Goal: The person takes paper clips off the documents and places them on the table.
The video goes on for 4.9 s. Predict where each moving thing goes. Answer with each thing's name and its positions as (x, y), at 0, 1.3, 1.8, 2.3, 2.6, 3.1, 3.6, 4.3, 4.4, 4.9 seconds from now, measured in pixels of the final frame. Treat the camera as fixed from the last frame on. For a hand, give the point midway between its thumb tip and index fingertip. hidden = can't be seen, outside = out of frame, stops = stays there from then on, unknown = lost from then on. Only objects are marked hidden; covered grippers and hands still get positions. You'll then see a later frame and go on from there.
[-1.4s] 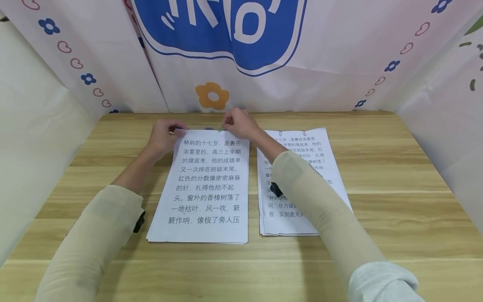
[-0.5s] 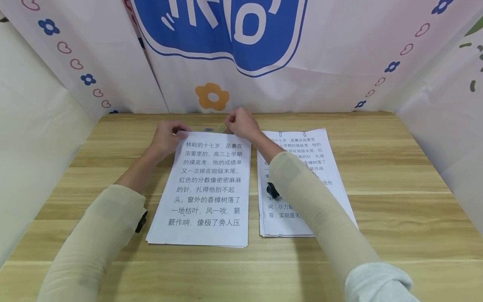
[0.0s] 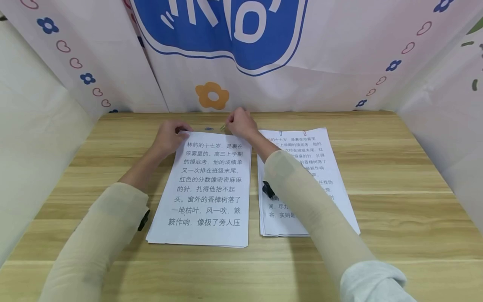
left hand: (182, 133) (181, 133) (182, 133) (183, 134) (184, 135) (186, 135) (211, 132) (240, 132) (243, 132) (251, 129)
right hand: (221, 125) (225, 127) (225, 127) (225, 127) (223, 128) (238, 129) (266, 132) (304, 127) (307, 127) (311, 129)

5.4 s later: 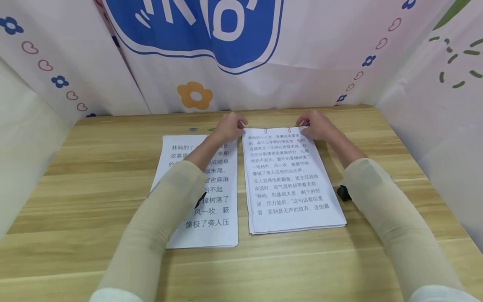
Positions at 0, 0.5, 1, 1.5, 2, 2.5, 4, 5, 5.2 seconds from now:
left hand: (239, 128) (241, 130) (241, 131) (241, 131) (245, 132) (255, 130) (260, 128) stops

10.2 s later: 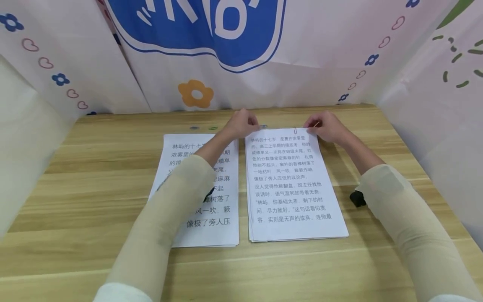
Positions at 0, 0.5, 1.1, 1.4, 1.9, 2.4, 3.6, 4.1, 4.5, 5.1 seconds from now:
right hand: (300, 129) (300, 129) (297, 128) (293, 126) stops

